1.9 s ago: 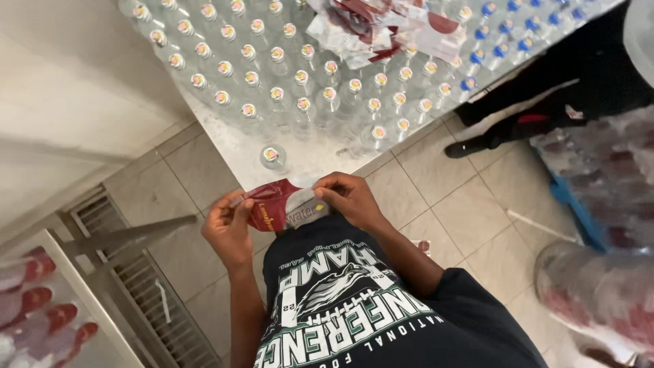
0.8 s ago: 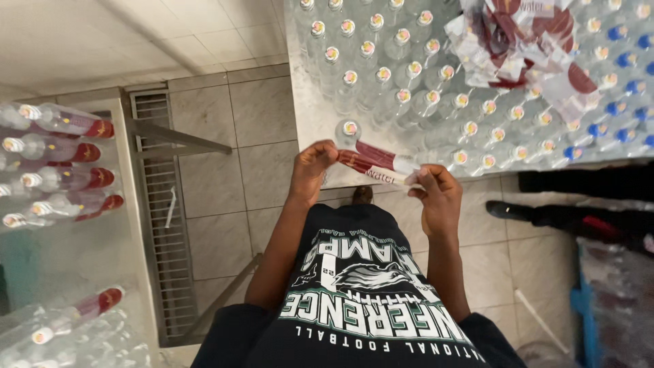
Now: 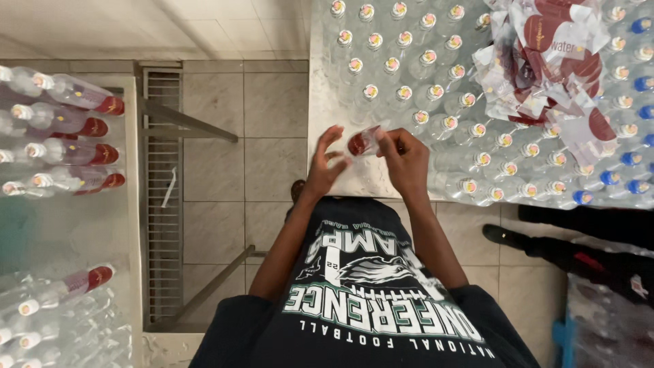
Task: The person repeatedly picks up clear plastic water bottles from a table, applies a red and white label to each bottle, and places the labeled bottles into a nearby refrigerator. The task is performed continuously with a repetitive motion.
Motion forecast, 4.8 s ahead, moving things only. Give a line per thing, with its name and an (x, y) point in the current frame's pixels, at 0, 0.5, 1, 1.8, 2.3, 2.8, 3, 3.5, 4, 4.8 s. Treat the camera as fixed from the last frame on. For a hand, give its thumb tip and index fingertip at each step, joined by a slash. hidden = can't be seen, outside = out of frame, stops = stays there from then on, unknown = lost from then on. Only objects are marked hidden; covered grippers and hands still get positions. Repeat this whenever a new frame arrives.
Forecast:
clear water bottle with white cap: (358, 146) (350, 150) (362, 151) (365, 153) (365, 153) (192, 188) (103, 232) (78, 219) (71, 221) (71, 221)
red and white label sleeve: (366, 142) (363, 142) (363, 152) (363, 155) (363, 155) (199, 191) (117, 226) (94, 215) stops
left hand: (351, 156)/(336, 127) (361, 163)/(356, 126) (356, 163)/(353, 133) (348, 168)/(350, 139) (365, 173)/(356, 130) (209, 182)/(185, 186) (116, 211)/(97, 233) (99, 199)/(89, 214) (221, 162)/(206, 161) (400, 181)/(405, 176)
right hand: (381, 132)/(380, 141) (357, 169)/(380, 131) (343, 162)/(370, 139) (346, 164)/(367, 153) (352, 167)/(378, 152) (353, 188)/(364, 174) (355, 180)/(364, 168) (403, 181)/(414, 177) (428, 183)/(452, 199) (425, 183)/(454, 187)

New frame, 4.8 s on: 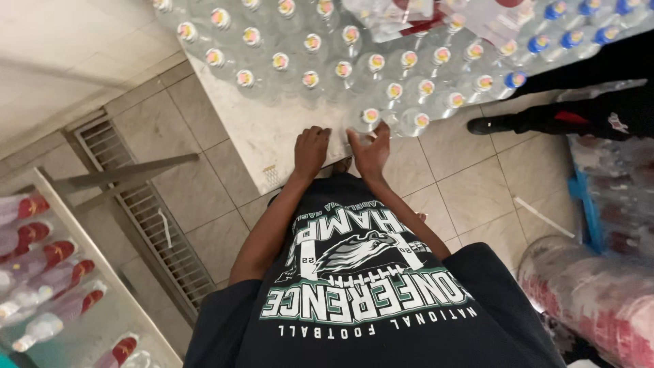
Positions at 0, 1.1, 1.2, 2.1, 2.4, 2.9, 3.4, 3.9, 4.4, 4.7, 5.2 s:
clear water bottle with white cap: (250, 90) (250, 90) (250, 90) (250, 90) (250, 90) (241, 119) stops
red and white label sleeve: hidden hidden hidden hidden hidden (310, 2) (221, 121) (245, 160) (247, 166) (262, 164) (264, 140)
left hand: (327, 136)/(330, 128) (361, 135)/(348, 101) (363, 137)/(350, 101) (371, 146)/(357, 110) (269, 108)/(239, 100) (250, 129)/(218, 108) (183, 129)/(190, 111) (211, 146)/(205, 141) (219, 157)/(214, 155) (227, 161)/(225, 159) (240, 131)/(241, 130)
right hand: (347, 129)/(379, 118) (347, 146)/(367, 120) (351, 145)/(369, 119) (364, 153)/(388, 130) (319, 107)/(321, 95) (305, 24)/(301, 23) (279, 122)/(283, 118) (301, 157)/(301, 163) (280, 167)/(282, 163) (305, 160)/(305, 158) (281, 136)/(285, 132)

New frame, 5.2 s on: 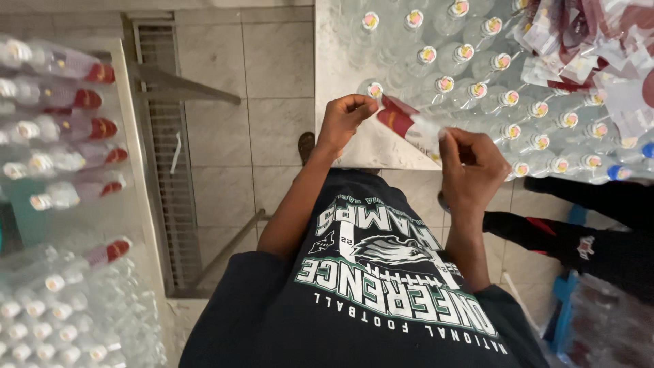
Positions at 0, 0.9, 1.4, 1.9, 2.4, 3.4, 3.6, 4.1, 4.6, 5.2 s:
clear water bottle with white cap: (371, 94) (351, 84) (340, 78) (359, 89) (366, 99) (352, 77) stops
red and white label sleeve: (409, 127) (370, 103) (368, 83) (364, 88) (359, 98) (349, 86) stops
clear water bottle with white cap: (433, 93) (433, 93) (433, 93) (433, 93) (433, 93) (391, 110) (388, 116) (393, 112) stops
red and white label sleeve: hidden hidden hidden hidden hidden hidden hidden (565, 38) (486, 120) (435, 185)
left hand: (377, 107)/(373, 105) (351, 85)/(351, 85) (349, 87)/(348, 60) (364, 112)/(368, 68) (360, 116)/(362, 81) (365, 133)/(352, 103) (378, 134)/(378, 99) (374, 138)/(371, 119) (448, 112)/(436, 96) (434, 189)/(433, 173)
right hand: (442, 132)/(448, 131) (396, 111)/(400, 116) (378, 76)/(388, 84) (363, 108)/(389, 79) (352, 110)/(375, 91) (381, 111)/(400, 96) (427, 98)/(447, 84) (550, 51)/(554, 45) (522, 141)/(526, 130) (423, 180)/(429, 168)

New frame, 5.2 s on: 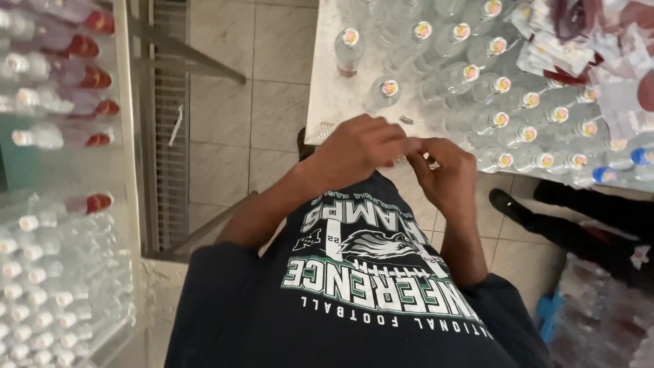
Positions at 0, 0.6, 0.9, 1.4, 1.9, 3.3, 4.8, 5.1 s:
clear water bottle with white cap: (385, 92) (385, 92) (385, 92) (385, 92) (381, 93) (387, 103) (340, 81) (340, 81)
red and white label sleeve: (409, 153) (381, 118) (377, 124) (399, 93) (385, 81) (378, 102) (340, 86) (340, 86)
clear water bottle with white cap: (412, 46) (412, 46) (412, 46) (412, 46) (412, 46) (412, 46) (387, 94) (390, 96)
left hand: (405, 155)/(406, 138) (346, 103)/(343, 96) (348, 100)/(348, 93) (369, 96)/(370, 95) (387, 113)/(383, 56) (378, 121)/(382, 85) (389, 115)/(377, 85) (388, 113)/(379, 87)
right hand: (399, 150)/(406, 137) (420, 144)/(419, 144) (419, 153)/(415, 153) (430, 104)/(428, 109) (408, 66)/(414, 67) (363, 118)/(391, 99) (387, 93)/(394, 74) (564, 51)/(598, 25)

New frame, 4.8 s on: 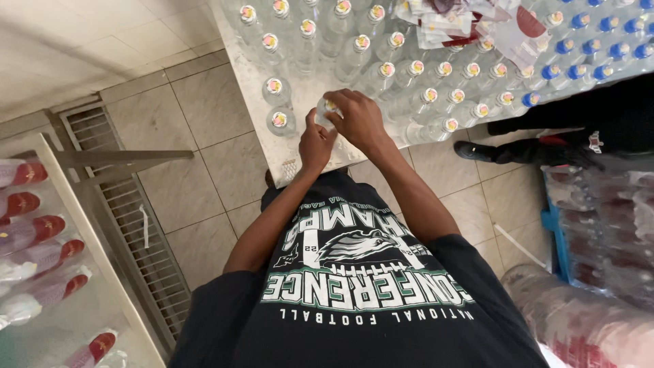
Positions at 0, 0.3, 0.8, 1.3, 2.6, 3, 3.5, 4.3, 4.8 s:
red and white label sleeve: hidden hidden hidden (392, 37) (388, 128) (381, 146) (360, 108) (378, 110) (373, 127)
bunch of red and white label sleeves: hidden hidden outside (386, 1) hidden hidden outside stops
left hand: (339, 128)/(316, 108) (337, 127)/(318, 109) (355, 163)/(346, 151) (377, 33)/(372, 44) (354, 135)/(342, 121) (348, 141)/(341, 138) (334, 113)/(332, 111) (332, 127)/(330, 120) (344, 132)/(337, 126)
right hand: (328, 113)/(326, 95) (452, 15)/outside outside (395, 77)/(395, 67) (421, 122)/(420, 117) (419, 149)/(420, 149) (390, 103)/(395, 102) (407, 112)/(411, 110) (410, 124)/(414, 120)

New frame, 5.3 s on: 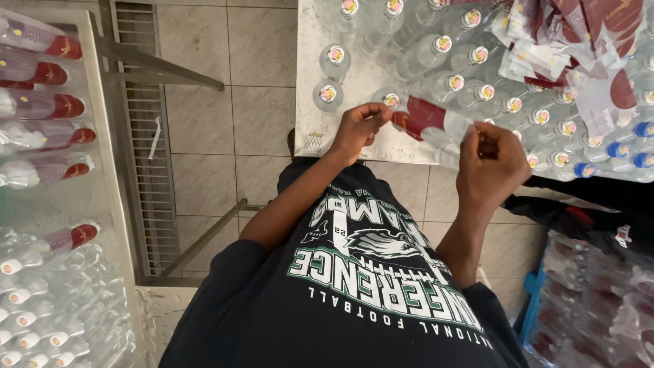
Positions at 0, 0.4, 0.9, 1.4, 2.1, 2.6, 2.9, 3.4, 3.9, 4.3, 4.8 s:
red and white label sleeve: (429, 125) (398, 105) (398, 110) (399, 109) (389, 101) (390, 104) (385, 106) (380, 108) (380, 108) (378, 108) (384, 111)
left hand: (388, 114)/(388, 114) (370, 116)/(368, 112) (391, 120)/(385, 76) (394, 119)/(388, 82) (386, 125)/(374, 80) (392, 121)/(382, 79) (391, 120)/(379, 84) stops
right hand: (475, 128)/(479, 124) (425, 99)/(427, 94) (427, 110)/(444, 94) (409, 131)/(429, 109) (379, 124)/(406, 99) (391, 123)/(402, 103) (389, 140)/(404, 116) (460, 120)/(506, 106) (459, 120)/(499, 102) (412, 140)/(434, 113) (382, 131)/(415, 91)

